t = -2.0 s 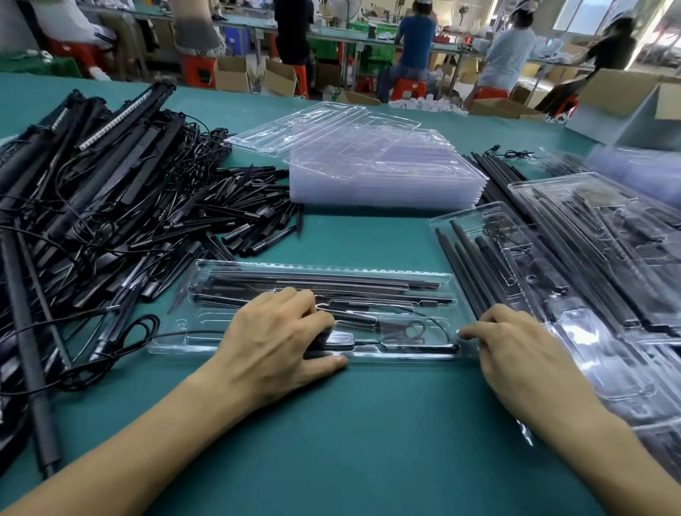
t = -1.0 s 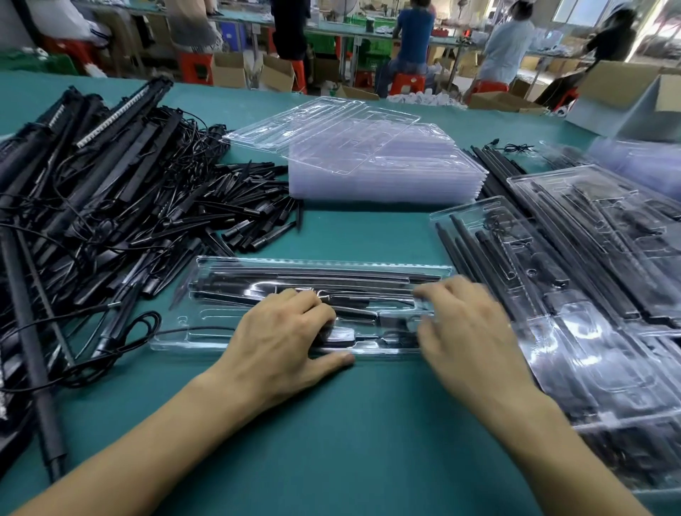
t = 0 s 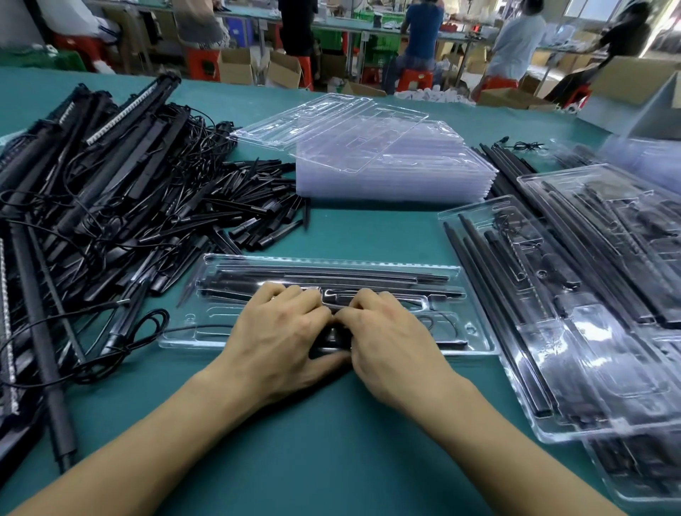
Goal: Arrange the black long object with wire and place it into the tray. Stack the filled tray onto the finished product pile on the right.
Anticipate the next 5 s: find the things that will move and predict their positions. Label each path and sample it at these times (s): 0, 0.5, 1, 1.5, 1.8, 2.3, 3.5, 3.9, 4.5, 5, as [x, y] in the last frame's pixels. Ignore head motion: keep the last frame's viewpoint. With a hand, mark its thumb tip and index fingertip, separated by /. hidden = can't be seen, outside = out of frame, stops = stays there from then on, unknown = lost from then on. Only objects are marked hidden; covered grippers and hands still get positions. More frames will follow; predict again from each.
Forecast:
clear blister tray filled with black lamp parts: [328, 305] [332, 308] [332, 293] [356, 256] [334, 154] [355, 117] [603, 208] [611, 220] stops
clear hinged blister tray: [327, 127] [327, 127] [327, 127] [327, 127] [327, 127] [327, 127] [327, 127] [327, 127] [327, 127] [344, 131]
left hand: [351, 345]/[320, 331] [353, 355]/[333, 329] [301, 247]/[262, 197] [275, 234]/[268, 222] [246, 171]/[238, 167] [313, 186]/[289, 184] [289, 256]/[284, 266] [290, 256]/[286, 266] [342, 179]/[342, 201] [323, 181]/[331, 189]
right hand: [352, 330]/[334, 327] [380, 280]/[392, 248] [399, 226]/[419, 239] [447, 175]/[455, 155] [359, 235]/[377, 257] [386, 198]/[372, 218] outside [495, 253]/[502, 213] [506, 231]/[521, 223] [461, 247]/[466, 236]

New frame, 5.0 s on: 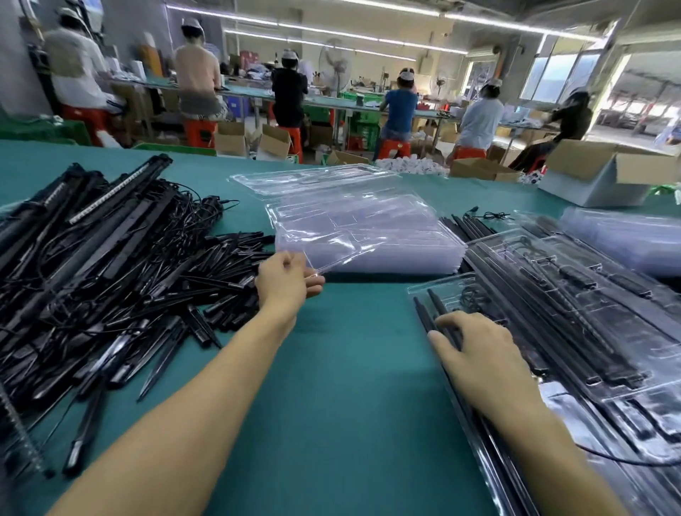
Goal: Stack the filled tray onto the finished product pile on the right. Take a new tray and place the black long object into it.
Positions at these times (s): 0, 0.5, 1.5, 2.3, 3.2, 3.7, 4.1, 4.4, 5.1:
clear hinged blister tray: [319, 216] [304, 294] [281, 313] [287, 315] stops
long black rod: hidden hidden hidden hidden hidden [472, 239] [450, 220] [340, 243] [298, 297]
left hand: [299, 260]/[307, 268] [144, 321]/[160, 343] [348, 389]/[344, 350] [352, 396]/[343, 362] [349, 392]/[342, 357] [349, 391]/[342, 358] [352, 386]/[342, 358] [363, 377]/[339, 337] [289, 296]/[286, 301]
right hand: [432, 330]/[437, 317] [417, 344]/[432, 326] [470, 388]/[448, 341] [456, 284]/[461, 279] [457, 293]/[465, 283] [467, 270]/[483, 254] [491, 235]/[484, 233] [433, 276]/[418, 277] [401, 303]/[387, 310]

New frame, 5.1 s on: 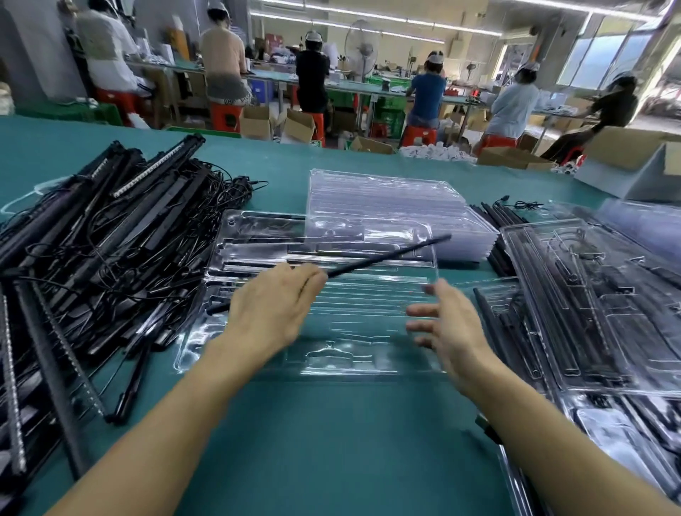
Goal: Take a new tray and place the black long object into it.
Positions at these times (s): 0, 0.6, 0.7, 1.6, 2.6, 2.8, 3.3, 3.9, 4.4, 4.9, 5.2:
clear hinged blister tray: [322, 289] [322, 289] [322, 289] [325, 296] [323, 300] [323, 300] [322, 299] [329, 313] [326, 325] [325, 371] [322, 375]
long black rod: [332, 272] [328, 300] [325, 303] [345, 295] [325, 310] [324, 312] [321, 312] [324, 376] stops
left hand: [324, 271]/[319, 277] [300, 301]/[307, 285] [301, 303]/[307, 287] [374, 378]/[358, 343] [375, 386]/[352, 365] [353, 334]/[324, 298] [328, 323]/[298, 300] [248, 248]/[246, 273] [187, 272]/[203, 271] [205, 271]/[217, 272] [236, 255]/[244, 247]
right hand: [433, 284]/[417, 291] [429, 304]/[432, 299] [428, 305]/[430, 301] [445, 289]/[443, 289] [415, 316]/[410, 310] [422, 317]/[411, 302] [368, 338]/[370, 309] [332, 387]/[323, 386] [336, 403]/[339, 410] [316, 487]/[331, 483] [302, 497]/[319, 484]

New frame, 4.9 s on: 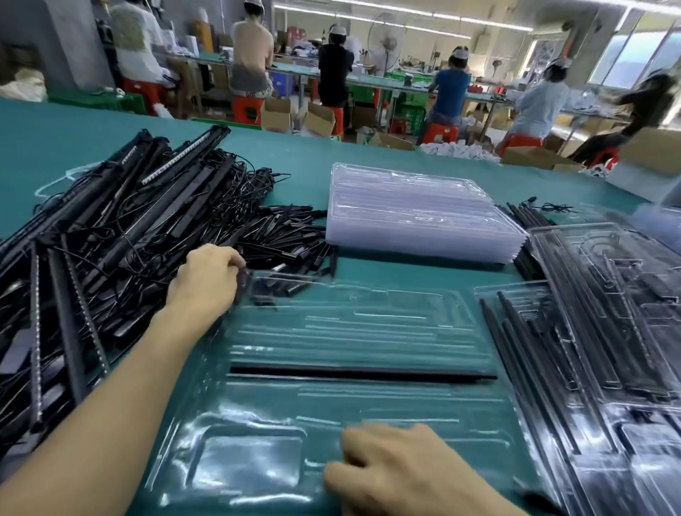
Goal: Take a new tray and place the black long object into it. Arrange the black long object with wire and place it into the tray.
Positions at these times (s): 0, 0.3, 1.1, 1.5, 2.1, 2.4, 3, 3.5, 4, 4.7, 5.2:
clear hinged blister tray: [346, 367] [345, 371] [342, 359] [339, 364] [339, 364] [339, 364] [346, 365] [362, 343] [370, 330] [355, 327] [353, 327]
short black pointed stake: hidden [267, 252] [359, 285] [389, 371] [398, 409] [397, 412] [407, 367] stops
black LED bar lamp with cord: hidden hidden hidden hidden hidden hidden [157, 224] [157, 224] [163, 222] [180, 216] [364, 261]
left hand: [229, 261]/[241, 262] [260, 246]/[268, 239] [369, 291]/[360, 281] [396, 379]/[388, 363] [365, 350]/[353, 351] [313, 306]/[309, 288] [261, 291]/[230, 268] [218, 273]/[206, 264] [217, 251]/[209, 252] [187, 214]/[166, 215] [338, 253]/[342, 243]
right hand: [338, 484]/[354, 482] [323, 493]/[342, 481] [307, 485]/[329, 456] [403, 377]/[391, 369] [424, 398]/[424, 394] [402, 405]/[376, 392] [463, 328]/[464, 318] [498, 305]/[487, 313] [477, 304]/[493, 281] [441, 303]/[451, 294] [409, 270]/[389, 261]

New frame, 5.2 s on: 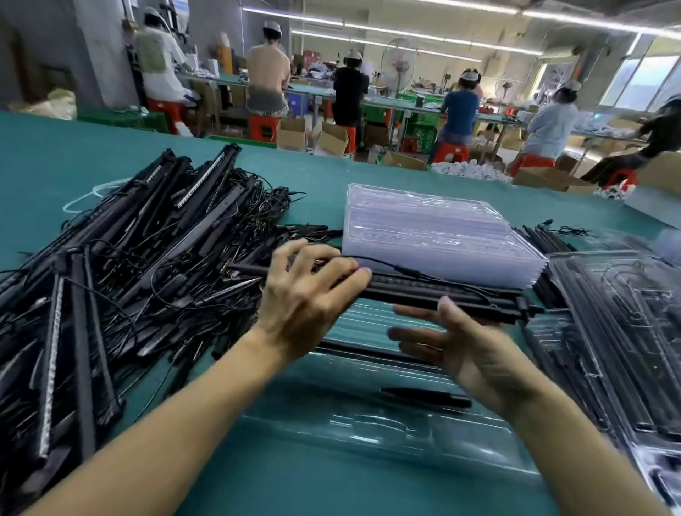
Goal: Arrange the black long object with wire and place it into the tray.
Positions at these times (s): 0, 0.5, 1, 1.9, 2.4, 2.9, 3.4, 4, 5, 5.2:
black LED bar lamp with cord: [388, 289] [475, 269] [526, 280] [291, 243] [172, 258] stops
black LED bar lamp with cord: [78, 346] [78, 346] [267, 350] [409, 343] [350, 295] [464, 309] [611, 235] [574, 230] [419, 453] [431, 471]
left hand: [358, 277]/[363, 267] [368, 294]/[380, 288] [320, 288]/[292, 271] [419, 373]/[424, 314] [373, 298]/[380, 251] [400, 365]/[437, 248] [418, 422]/[426, 419] outside/[432, 491] [349, 447]/[331, 444] [322, 512]/[325, 506]
right hand: [433, 299]/[408, 286] [482, 256]/[489, 260] [540, 269]/[533, 263] [333, 233]/[330, 243] unknown

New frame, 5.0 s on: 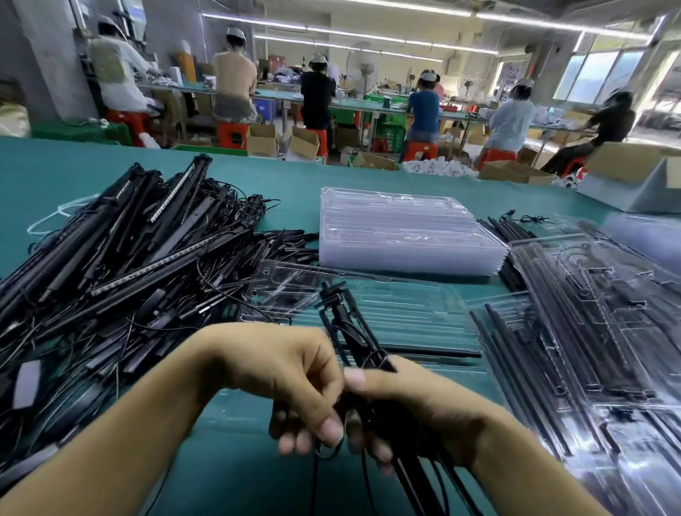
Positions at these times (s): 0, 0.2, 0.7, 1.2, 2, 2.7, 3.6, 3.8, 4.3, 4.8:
black LED bar lamp with cord: [394, 426] [400, 435] [431, 299] [551, 286] [371, 347] [467, 348] [424, 351] [417, 351] [458, 346] [501, 344]
left hand: [334, 432]/[318, 432] [313, 491]/[315, 485] [340, 305]/[348, 408] [263, 240]/[280, 256] [337, 197]/[358, 201] [240, 305]/[243, 295] [396, 282]/[379, 225] [396, 261]/[344, 202] [328, 295]/[314, 305] [297, 370]/[296, 341]
right hand: [334, 391]/[327, 410] [349, 436]/[354, 441] [450, 190]/[441, 213] unknown

